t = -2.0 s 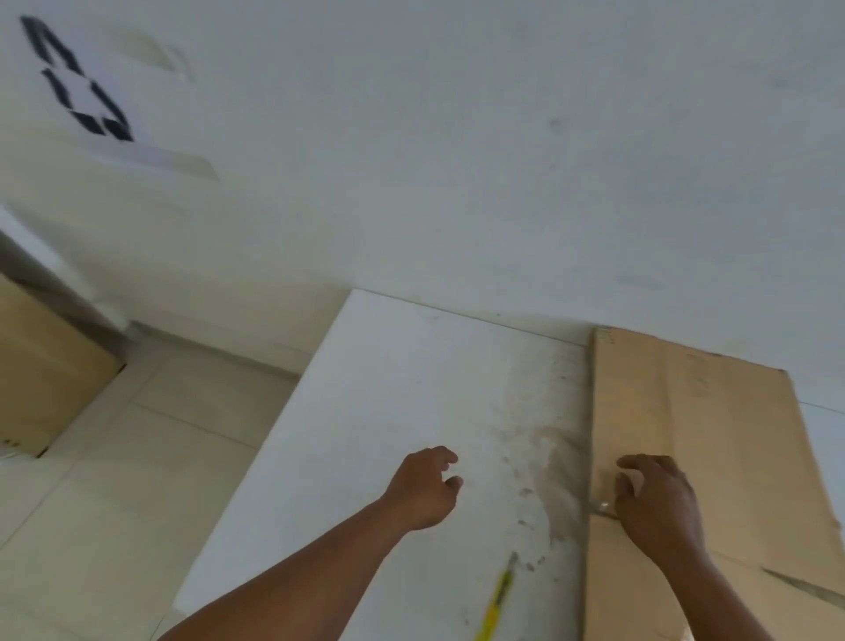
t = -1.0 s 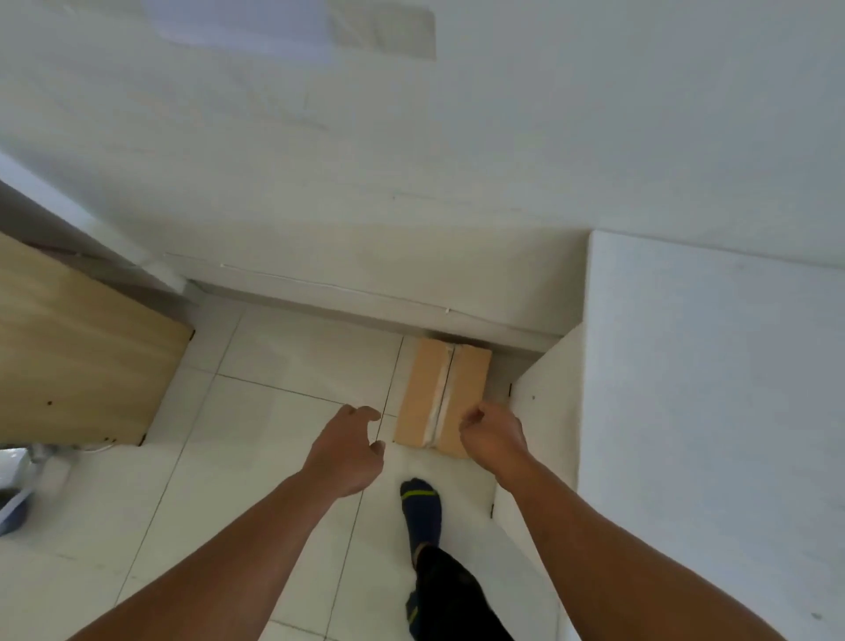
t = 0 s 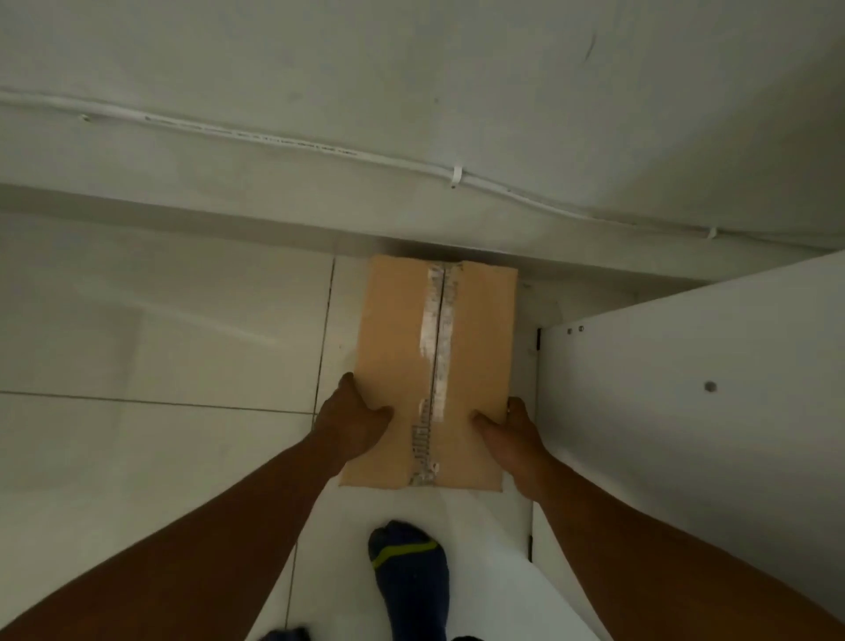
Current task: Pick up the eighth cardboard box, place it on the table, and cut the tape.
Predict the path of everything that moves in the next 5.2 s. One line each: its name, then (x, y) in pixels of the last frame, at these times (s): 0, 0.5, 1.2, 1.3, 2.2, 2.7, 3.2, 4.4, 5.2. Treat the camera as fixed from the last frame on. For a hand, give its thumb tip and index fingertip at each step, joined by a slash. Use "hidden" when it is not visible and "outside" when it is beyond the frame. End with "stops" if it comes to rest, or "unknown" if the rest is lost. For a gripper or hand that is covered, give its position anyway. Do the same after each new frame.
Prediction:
small taped brown cardboard box: (433, 373) outside hidden hidden hidden hidden hidden hidden hidden

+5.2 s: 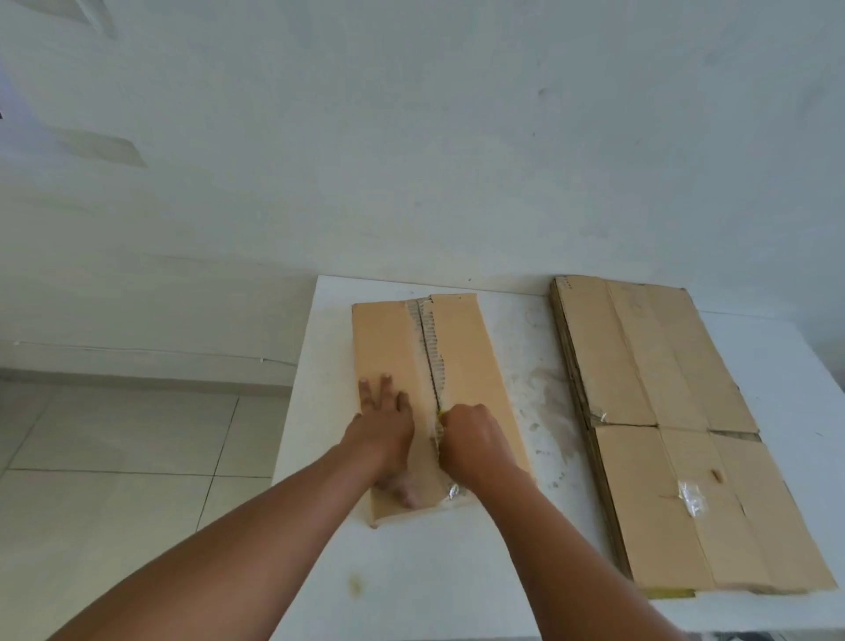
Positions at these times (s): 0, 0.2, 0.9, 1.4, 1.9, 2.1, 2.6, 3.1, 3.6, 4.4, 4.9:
small taped brown cardboard box: (432, 400) (438, 406) (443, 411) (445, 411) (444, 410) (444, 410) (443, 410) (447, 411) (442, 406) stops
yellow utility knife: (442, 423) (461, 476) (470, 506) (468, 512) (476, 527) (474, 536) (454, 561) (461, 533) (469, 516) (480, 513) (478, 506)
left hand: (408, 497)/(397, 386) (413, 500)/(400, 384) (421, 497)/(467, 453) (418, 525)/(457, 459) (414, 520)/(460, 456) (411, 521)/(455, 458) (423, 507)/(454, 460) (446, 508)/(453, 452) (463, 456)/(513, 444) (455, 475)/(537, 463) (462, 481)/(531, 466)
right hand: (454, 440)/(446, 438) (476, 500)/(462, 494) (484, 545)/(469, 538) (480, 542)/(465, 520) (484, 537)/(471, 508) (481, 552)/(471, 527) (457, 550)/(460, 532) (467, 546)/(459, 519) (503, 578)/(476, 538) (513, 566)/(487, 525) (524, 535)/(484, 503)

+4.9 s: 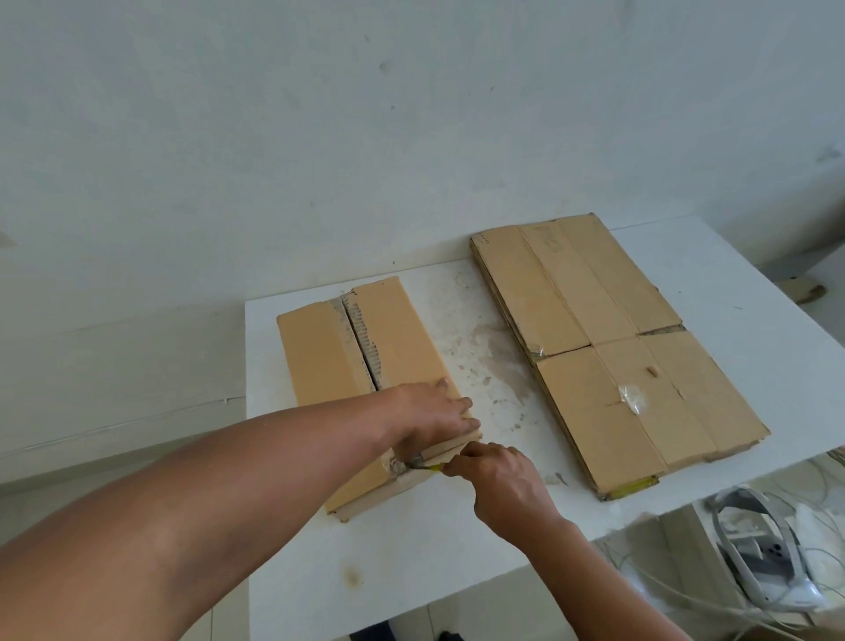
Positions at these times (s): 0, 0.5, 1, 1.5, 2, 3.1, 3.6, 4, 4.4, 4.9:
small taped brown cardboard box: (375, 389) (376, 386) (371, 384) (358, 371) (391, 374) (385, 361) (380, 365) stops
yellow utility knife: (438, 467) (474, 473) (451, 446) (475, 345) (462, 278) (434, 304) (446, 320) (453, 347) (427, 410) (440, 427)
left hand: (415, 449)/(477, 415) (411, 440)/(477, 413) (397, 445)/(421, 385) (364, 393)/(356, 364) (411, 373)/(389, 369) (392, 397)/(337, 395) (402, 438)/(399, 375) (394, 452)/(397, 388) (397, 446)/(398, 382) (398, 447)/(417, 398)
right hand: (483, 478)/(441, 462) (509, 478)/(476, 469) (391, 467)/(434, 466) (441, 396)/(467, 369) (453, 312)/(465, 299) (406, 343)/(437, 320) (413, 359)/(448, 337) (442, 361)/(454, 363) (449, 423)/(427, 399) (470, 457)/(445, 406)

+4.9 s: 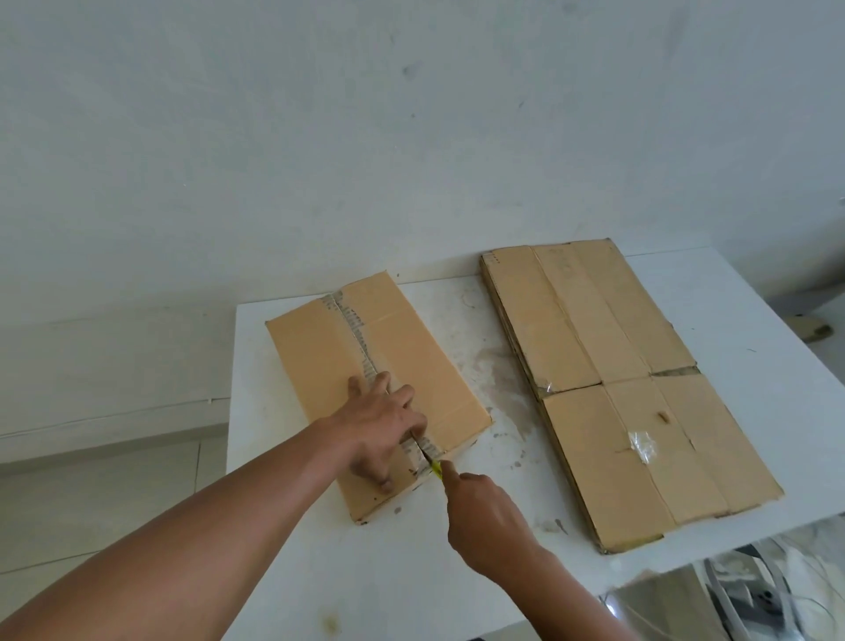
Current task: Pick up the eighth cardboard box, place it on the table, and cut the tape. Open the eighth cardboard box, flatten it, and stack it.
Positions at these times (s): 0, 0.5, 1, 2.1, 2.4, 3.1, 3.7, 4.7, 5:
small taped brown cardboard box: (375, 389) (382, 388) (377, 389) (382, 390) (382, 390) (382, 390) (382, 390) (420, 391) (417, 383)
yellow utility knife: (437, 469) (414, 543) (443, 478) (460, 460) (459, 456) (459, 451) (493, 463) (506, 501) (506, 501)
left hand: (390, 489)/(414, 434) (400, 485)/(408, 434) (410, 434)/(468, 386) (419, 440)/(479, 396) (418, 440)/(479, 396) (418, 440)/(479, 396) (417, 435)/(466, 393) (387, 415)/(359, 348) (301, 439)/(267, 365)
right hand: (468, 507)/(444, 445) (412, 520)/(401, 527) (476, 496)/(450, 459) (496, 489)/(471, 468) (493, 452)/(463, 433) (489, 442)/(461, 424) (503, 473)/(485, 465) (446, 403)/(481, 346) (517, 344)/(513, 334)

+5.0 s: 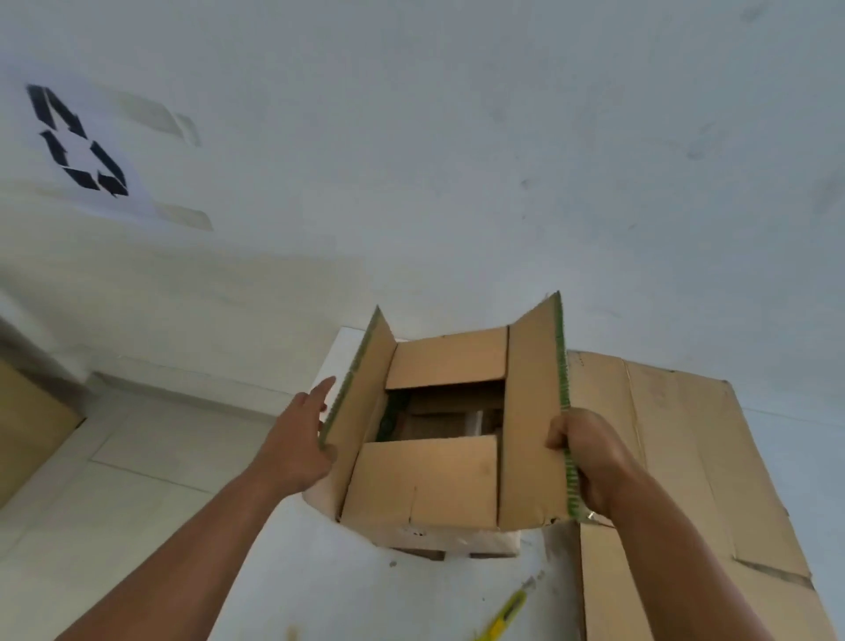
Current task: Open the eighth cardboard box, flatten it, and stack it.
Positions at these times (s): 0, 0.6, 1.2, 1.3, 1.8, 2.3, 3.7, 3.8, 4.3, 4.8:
small taped brown cardboard box: (442, 443) (365, 435) (316, 417) (318, 416) (320, 407) (336, 414) (366, 424) (367, 421) (388, 406) (365, 451)
left hand: (334, 451)/(334, 379) (301, 463)/(335, 411) (312, 336)/(328, 348) (306, 308)/(329, 323) (270, 272)/(321, 296) (380, 352)/(378, 324) (412, 354)/(416, 372) (413, 348)/(418, 370) (443, 391)/(429, 345) (388, 436)/(388, 400)
right hand: (546, 444)/(547, 433) (380, 379)/(367, 384) (309, 354)/(329, 363) (304, 361)/(317, 368) (273, 407)/(300, 395) (401, 416)/(391, 390) (409, 400)/(408, 386) (428, 389)/(429, 377) (481, 356)/(461, 371) (447, 418)/(444, 432)

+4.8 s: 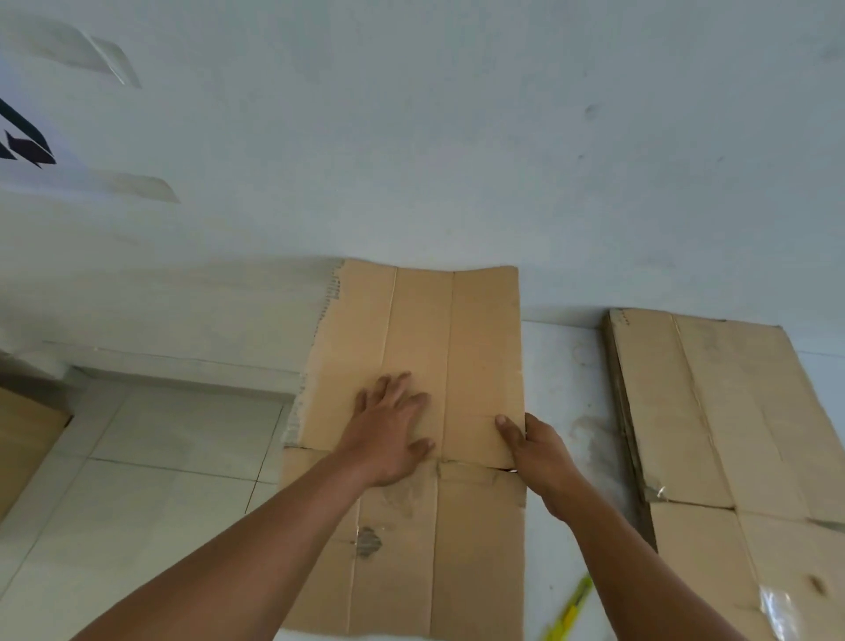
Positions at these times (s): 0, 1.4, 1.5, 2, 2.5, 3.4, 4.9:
small taped brown cardboard box: (409, 456) (397, 472) (396, 474) (404, 468) (645, 494) (769, 512) (787, 516)
left hand: (434, 436)/(426, 392) (341, 445)/(331, 405) (338, 448)/(301, 414) (338, 435)/(314, 427) (550, 443)/(516, 413) (693, 478)/(627, 439) (725, 473)/(665, 470)
right hand: (501, 410)/(496, 424) (446, 467)/(472, 444) (445, 469)/(494, 455) (489, 450)/(512, 435) (773, 472)/(797, 443) outside outside

